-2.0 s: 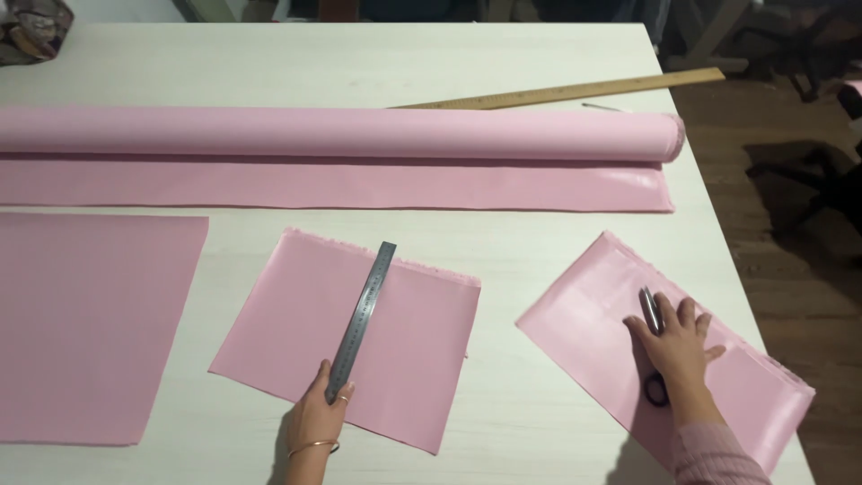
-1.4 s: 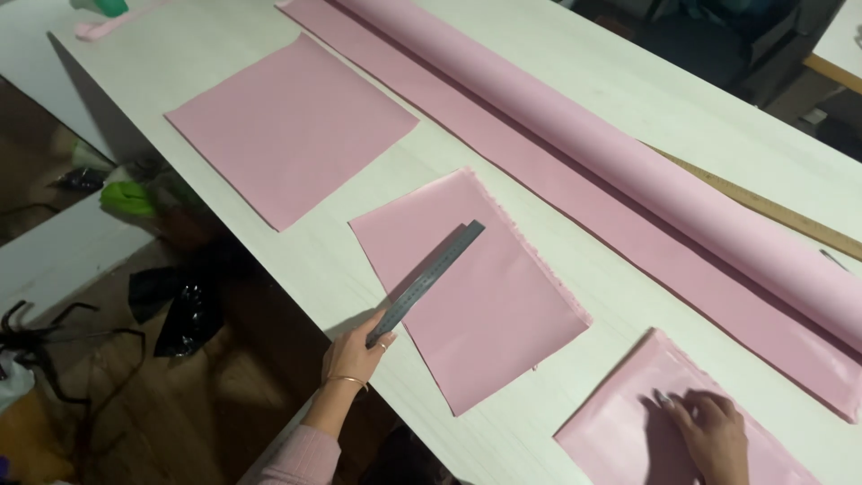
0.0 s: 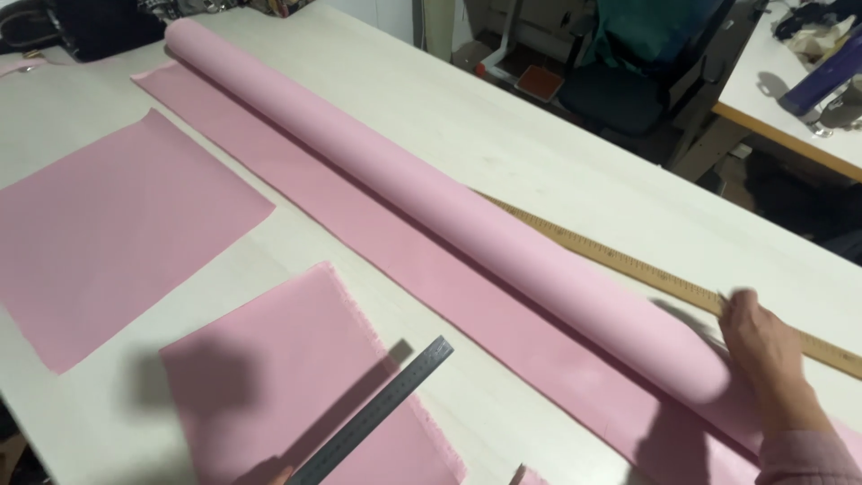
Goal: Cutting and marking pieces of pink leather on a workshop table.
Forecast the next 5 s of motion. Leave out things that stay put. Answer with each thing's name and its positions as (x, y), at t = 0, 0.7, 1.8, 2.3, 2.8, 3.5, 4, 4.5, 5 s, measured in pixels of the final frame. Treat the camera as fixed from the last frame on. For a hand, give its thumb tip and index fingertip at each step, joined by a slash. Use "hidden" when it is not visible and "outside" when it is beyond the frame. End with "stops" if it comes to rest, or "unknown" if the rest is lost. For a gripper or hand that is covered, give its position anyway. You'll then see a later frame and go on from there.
steel ruler: (303, 477) outside (84, 409) (59, 417) (56, 413) stops
thin marking pen with red end: (730, 303) outside (211, 427) (215, 426) stops
left hand: (321, 455)/(313, 411) outside/(187, 477) (159, 397)/(170, 378) (136, 397)/(145, 382) (136, 396)/(143, 382) (133, 394)/(139, 379) (140, 391)/(148, 376) stops
right hand: (724, 308)/(735, 307) outside (213, 420)/(239, 388) stops

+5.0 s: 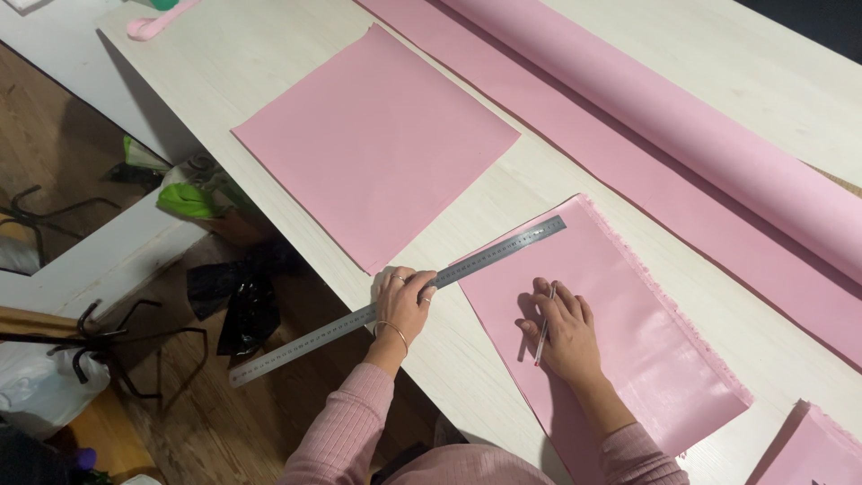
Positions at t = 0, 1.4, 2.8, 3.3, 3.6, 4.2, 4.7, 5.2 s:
thin marking pen with red end: (545, 326) (537, 273) (769, 480) outside outside (610, 372) (582, 290) (625, 233)
left hand: (433, 291)/(434, 280) (435, 292)/(435, 280) (441, 310)/(436, 280) (547, 441)/(552, 416) (551, 438)/(552, 418) (527, 341)/(514, 305) (526, 310)/(512, 265) (530, 294)/(514, 246)
right hand: (520, 323)/(535, 300) (517, 272)/(528, 251) (742, 450)/(753, 441) outside/(645, 471) (639, 472)/(634, 459) (594, 356)/(588, 342) (571, 271)/(560, 267) (596, 227)/(583, 227)

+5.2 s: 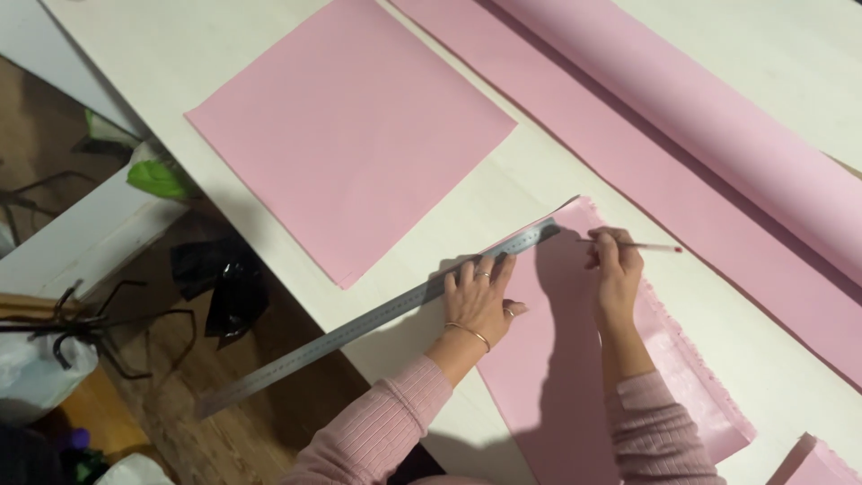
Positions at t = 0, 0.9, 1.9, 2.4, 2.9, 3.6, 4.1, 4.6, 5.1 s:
steel ruler: (384, 314) (386, 310) (380, 322) (445, 420) (457, 446) (457, 431) (454, 429) outside (545, 435)
thin marking pen with red end: (633, 245) (594, 228) (709, 429) outside outside outside outside outside (618, 481)
left hand: (523, 308)/(508, 254) (524, 298)/(514, 249) (417, 322)/(406, 310) (476, 409)/(473, 400) (488, 434)/(482, 430) (482, 427)/(476, 421) (481, 427)/(475, 423) outside (495, 389)/(516, 369)
right hand: (601, 236)/(586, 234) (575, 225)/(574, 220) (692, 413)/(690, 404) (749, 471)/(736, 450) outside/(738, 484) outside outside outside outside/(600, 463)

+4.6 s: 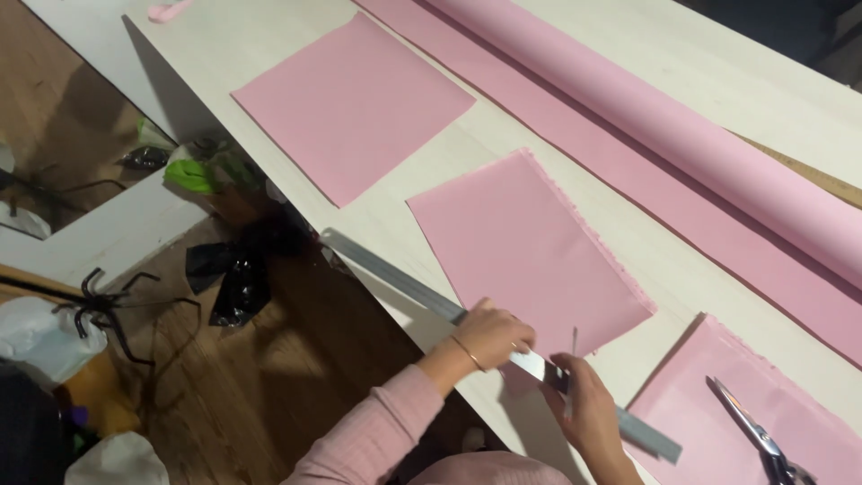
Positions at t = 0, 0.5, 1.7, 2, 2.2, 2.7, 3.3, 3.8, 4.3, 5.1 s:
steel ruler: (498, 342) (488, 299) (461, 220) (463, 225) (464, 226) (465, 229) (465, 230) (458, 240) (398, 191) (428, 171)
thin marking pen with red end: (572, 368) (547, 339) (556, 393) (559, 399) (556, 398) (557, 401) (554, 401) (573, 430) (661, 380) (661, 307)
left hand: (525, 347)/(524, 348) (450, 270)/(466, 254) (436, 199)/(457, 190) (417, 173)/(433, 158) (412, 177)/(426, 169) (430, 187)/(443, 177) (428, 187)/(440, 182) (427, 185)/(432, 183) (367, 193)/(366, 199) (407, 209)/(407, 202)
right hand: (543, 389)/(556, 360) (519, 350)/(533, 327) (534, 394)/(546, 370) (529, 406)/(549, 376) (532, 390)/(549, 371) (534, 395)/(549, 375) (535, 392)/(546, 377) (553, 410)/(576, 403) (631, 364)/(646, 364) (642, 291)/(651, 293)

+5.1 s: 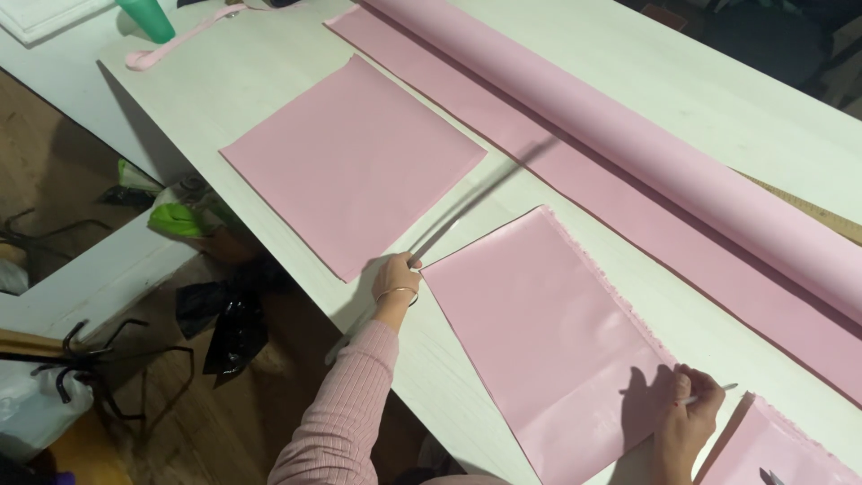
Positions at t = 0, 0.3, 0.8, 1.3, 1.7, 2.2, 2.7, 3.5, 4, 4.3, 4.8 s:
steel ruler: (438, 233) (440, 236) (441, 237) (442, 239) (439, 239) (406, 265) (395, 315) (379, 314) stops
thin marking pen with red end: (704, 395) (700, 393) (706, 398) (699, 395) (698, 393) (714, 403) (551, 284) (536, 287) (523, 264) stops
left hand: (417, 276)/(416, 268) (417, 275)/(420, 269) (420, 264)/(418, 267) (424, 268)/(421, 269) (423, 267)/(420, 267) (411, 283)/(393, 266) (384, 338)/(374, 316) (398, 309)/(404, 299) stops
right hand: (682, 375)/(691, 375) (683, 373)/(688, 373) (687, 375)/(694, 378) (683, 375)/(688, 375) (680, 373)/(684, 374) (677, 377)/(692, 375) (538, 302)/(538, 279) (511, 294)/(520, 279) (500, 275)/(510, 254) stops

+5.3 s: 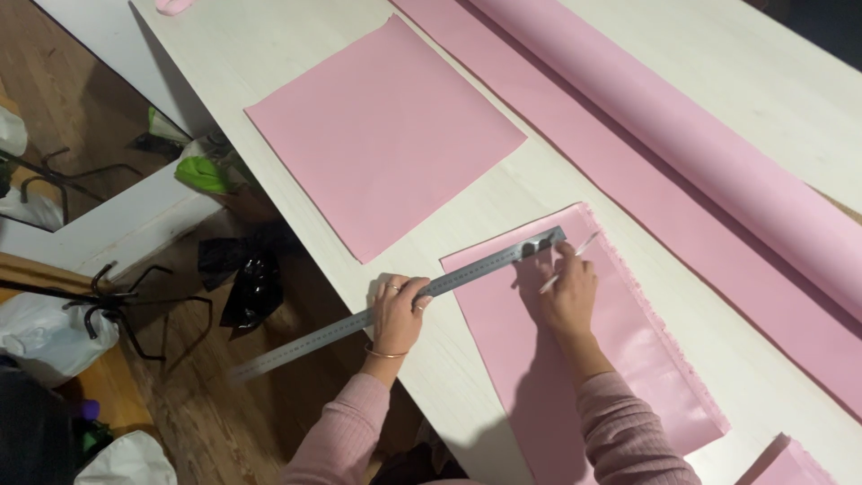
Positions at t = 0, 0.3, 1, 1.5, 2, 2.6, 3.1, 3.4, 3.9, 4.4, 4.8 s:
steel ruler: (401, 304) (435, 347) (447, 399) (447, 402) (444, 402) (443, 403) (442, 397) (437, 403) (440, 402) (434, 401) (430, 401)
thin marking pen with red end: (570, 261) (616, 280) (626, 359) (621, 366) (620, 367) (621, 366) (621, 364) (655, 343) (656, 338) (660, 344) (734, 459)
left hand: (430, 303)/(428, 286) (458, 352)/(455, 334) (475, 398)/(471, 380) (474, 398)/(470, 383) (473, 398)/(469, 382) (472, 398)/(468, 382) (538, 392)/(544, 368) (578, 402)/(565, 360) (576, 398)/(563, 361) (571, 396)/(560, 360) (471, 398)/(457, 377)
right hand: (541, 267)/(553, 247) (602, 267)/(611, 261) (603, 373)/(614, 338) (588, 377)/(604, 354) (588, 378)/(602, 354) (604, 380)/(602, 351) (604, 378)/(605, 344) (646, 344)/(640, 322) (644, 329)/(631, 322) (655, 341)/(640, 338) (729, 447)/(705, 429)

